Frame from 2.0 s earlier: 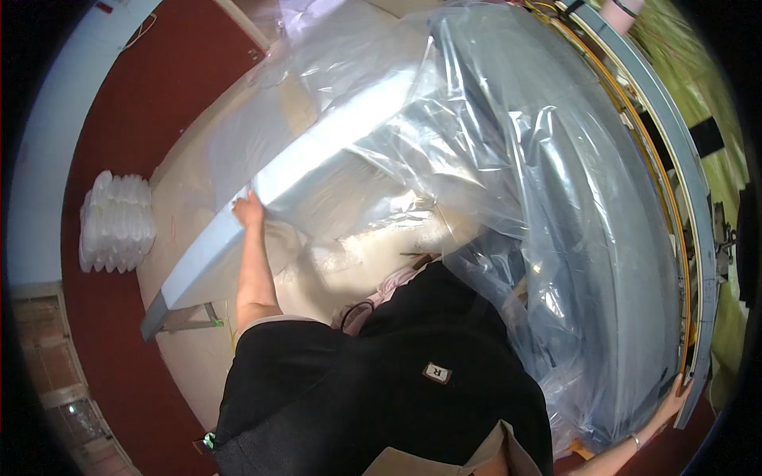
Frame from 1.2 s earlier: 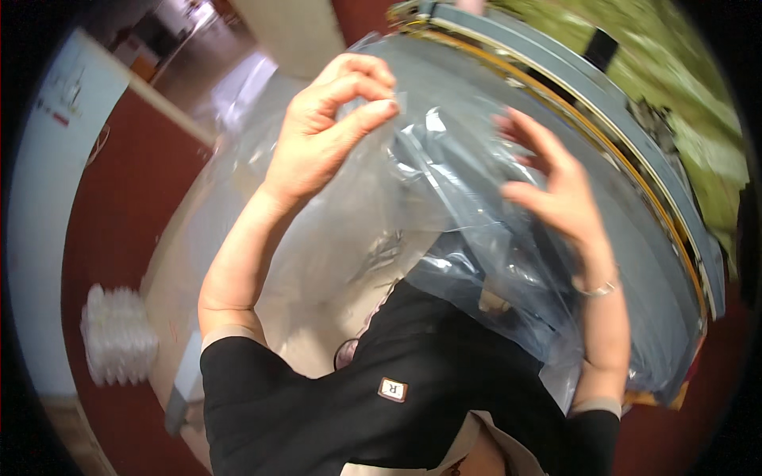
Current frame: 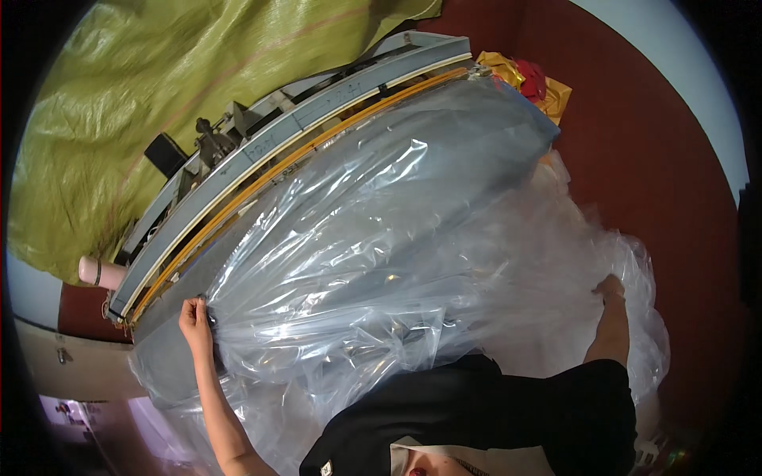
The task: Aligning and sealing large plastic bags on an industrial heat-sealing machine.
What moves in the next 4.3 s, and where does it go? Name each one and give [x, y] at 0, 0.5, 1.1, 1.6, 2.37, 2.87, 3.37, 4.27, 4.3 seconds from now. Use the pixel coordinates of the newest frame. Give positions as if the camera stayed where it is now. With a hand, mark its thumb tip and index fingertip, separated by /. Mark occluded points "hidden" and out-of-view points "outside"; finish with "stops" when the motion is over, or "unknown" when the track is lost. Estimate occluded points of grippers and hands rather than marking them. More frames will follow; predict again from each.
large clear plastic bag: [583, 286] [625, 301] [625, 301] [625, 301] hidden hidden hidden hidden hidden
large clear plastic bag: [333, 292] [356, 269] [373, 275] [390, 292] [307, 335] [265, 350] [303, 326] [324, 296] [325, 293]
left hand: [201, 301]/[203, 309] [204, 299]/[205, 306] [223, 313]/[215, 308] [224, 317]/[220, 321] [219, 402]/[214, 393] [85, 418]/[81, 424] [187, 351]/[176, 339] [144, 320]/[144, 320] [132, 320]/[134, 320]
right hand: [600, 292]/[608, 281] [445, 105]/[456, 97] [513, 123]/[519, 127] [539, 142]/[546, 144] [510, 96]/[511, 89] [507, 89]/[514, 87] [535, 102]/[543, 104] [557, 93]/[562, 89] [550, 92]/[555, 85]

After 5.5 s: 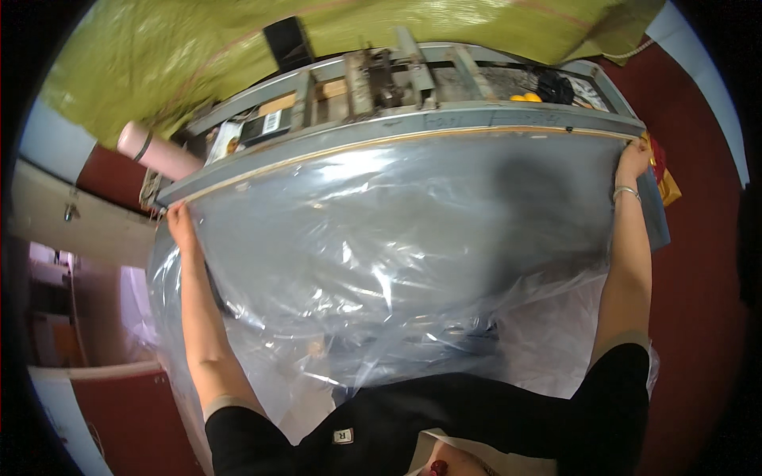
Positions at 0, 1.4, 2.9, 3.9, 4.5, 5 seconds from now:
large clear plastic bag: [399, 250] [443, 309] [374, 298] [423, 242] [332, 290] [377, 303]
left hand: [183, 204]/[184, 203] [344, 320]/[347, 314] [211, 236]/[208, 236] [176, 206]/[175, 209] [144, 267]/[140, 266] [246, 323]/[224, 303]
right hand: [630, 136]/[630, 137] [641, 192]/[645, 197] [689, 219]/[680, 215] [627, 139]/[629, 141] [362, 176]/[364, 150] [621, 195]/[626, 200]

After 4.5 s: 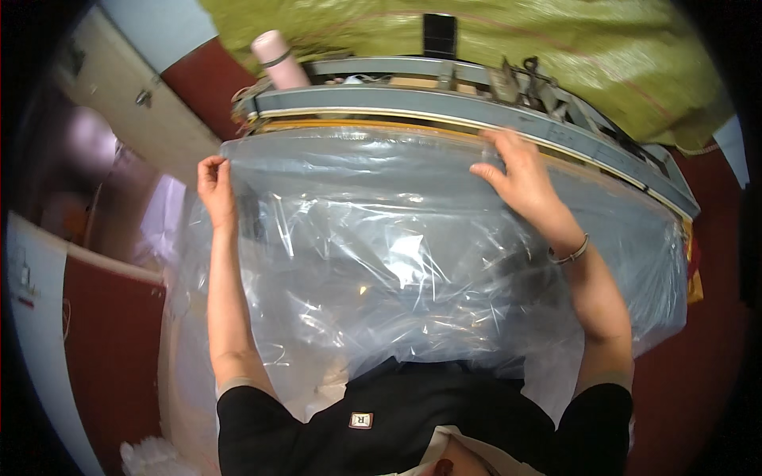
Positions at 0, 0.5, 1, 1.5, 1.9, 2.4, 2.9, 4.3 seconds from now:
large clear plastic bag: [423, 250] [443, 284] [500, 287] [480, 292] [477, 287] [485, 290] [490, 259] [524, 309]
left hand: [226, 162]/[222, 159] [310, 256]/[296, 229] [408, 213]/[413, 211] [328, 277]/[324, 251] [376, 221]/[368, 192] [352, 168]/[346, 164] [309, 127]/[310, 132] [488, 199]/[483, 206]
right hand: [488, 163]/[496, 144] [659, 269]/[661, 275] [670, 283]/[671, 290] [670, 282]/[670, 288] [670, 283]/[671, 289] [693, 296]/[691, 298] [664, 217]/[663, 223] [685, 274]/[690, 266]

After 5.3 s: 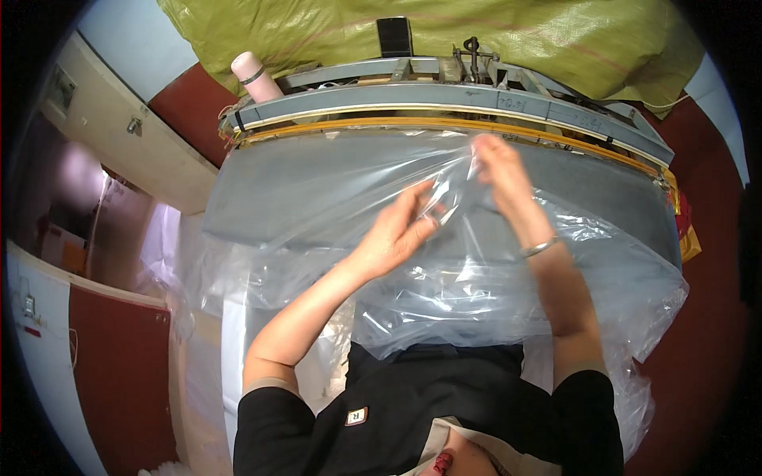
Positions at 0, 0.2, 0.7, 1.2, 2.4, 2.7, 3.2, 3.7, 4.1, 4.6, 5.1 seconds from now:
large clear plastic bag: [446, 250] [438, 256] [403, 236] [438, 261] [480, 242] [483, 220] [474, 219] [416, 229] [424, 259] [449, 257] [467, 258]
left hand: [437, 226]/[437, 205] [404, 322]/[414, 305] [145, 174]/[138, 173] [293, 193]/[290, 177] [284, 145]/[285, 150] [281, 130]/[283, 137] [278, 131]/[274, 134] [230, 165]/[225, 163] [245, 242]/[239, 231] [274, 223]/[276, 227] [367, 201]/[360, 171]
right hand: [481, 146]/[474, 144] [592, 154]/[588, 148] [665, 210]/[664, 213] [680, 253]/[679, 255] [659, 188]/[658, 192] [648, 166]/[647, 173] [653, 173]/[654, 175] [498, 134]/[505, 130] [606, 214]/[611, 220] [638, 241]/[642, 249] [643, 255]/[648, 261]

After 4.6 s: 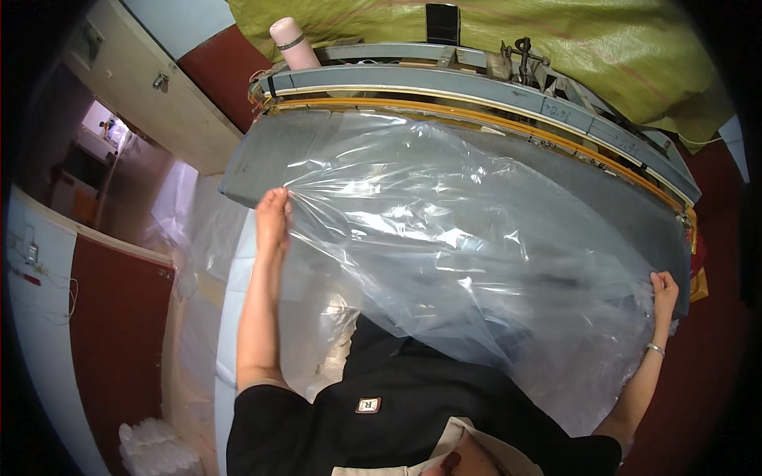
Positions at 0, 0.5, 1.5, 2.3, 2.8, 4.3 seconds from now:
large clear plastic bag: [470, 256] [486, 259] [503, 254] [490, 246] [494, 255] [488, 246]
left hand: [295, 195]/[296, 199] [395, 185]/[391, 154] [357, 115]/[354, 117] [358, 133]/[353, 129] [363, 137]/[355, 135] [341, 145]/[341, 141]
right hand: [653, 273]/[656, 282] [655, 288]/[659, 295] [679, 256]/[679, 262] [671, 242]/[669, 249] [674, 256]/[671, 262] [653, 297]/[655, 306]

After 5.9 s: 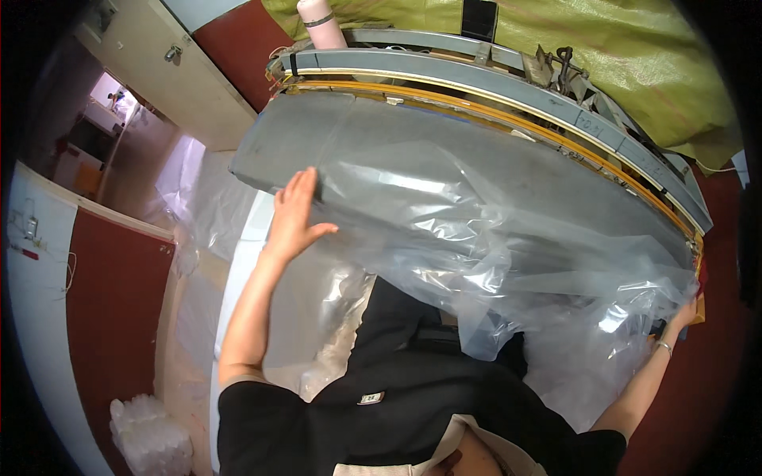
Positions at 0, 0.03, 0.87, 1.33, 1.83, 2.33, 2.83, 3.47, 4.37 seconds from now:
large clear plastic bag: [488, 256] [487, 257] [472, 227] [440, 204] [429, 206] stops
large clear plastic bag: [226, 232] [226, 232] [226, 232] [226, 232] [226, 232] [224, 260] [200, 299] [188, 282] [149, 234]
left hand: [319, 207]/[311, 179] [325, 209]/[318, 182] [283, 136]/[265, 123] [258, 118]/[240, 106] [271, 214]/[270, 206] [208, 260]/[208, 260] [213, 310]/[209, 307] [116, 331]/[117, 330] [92, 337]/[85, 342]
right hand: [690, 290]/[690, 287] [690, 292]/[689, 288] [686, 292]/[683, 293] [688, 276]/[698, 283] [696, 202]/[700, 198] [543, 126]/[542, 115] [261, 263]/[257, 251] [360, 120]/[368, 108] outside

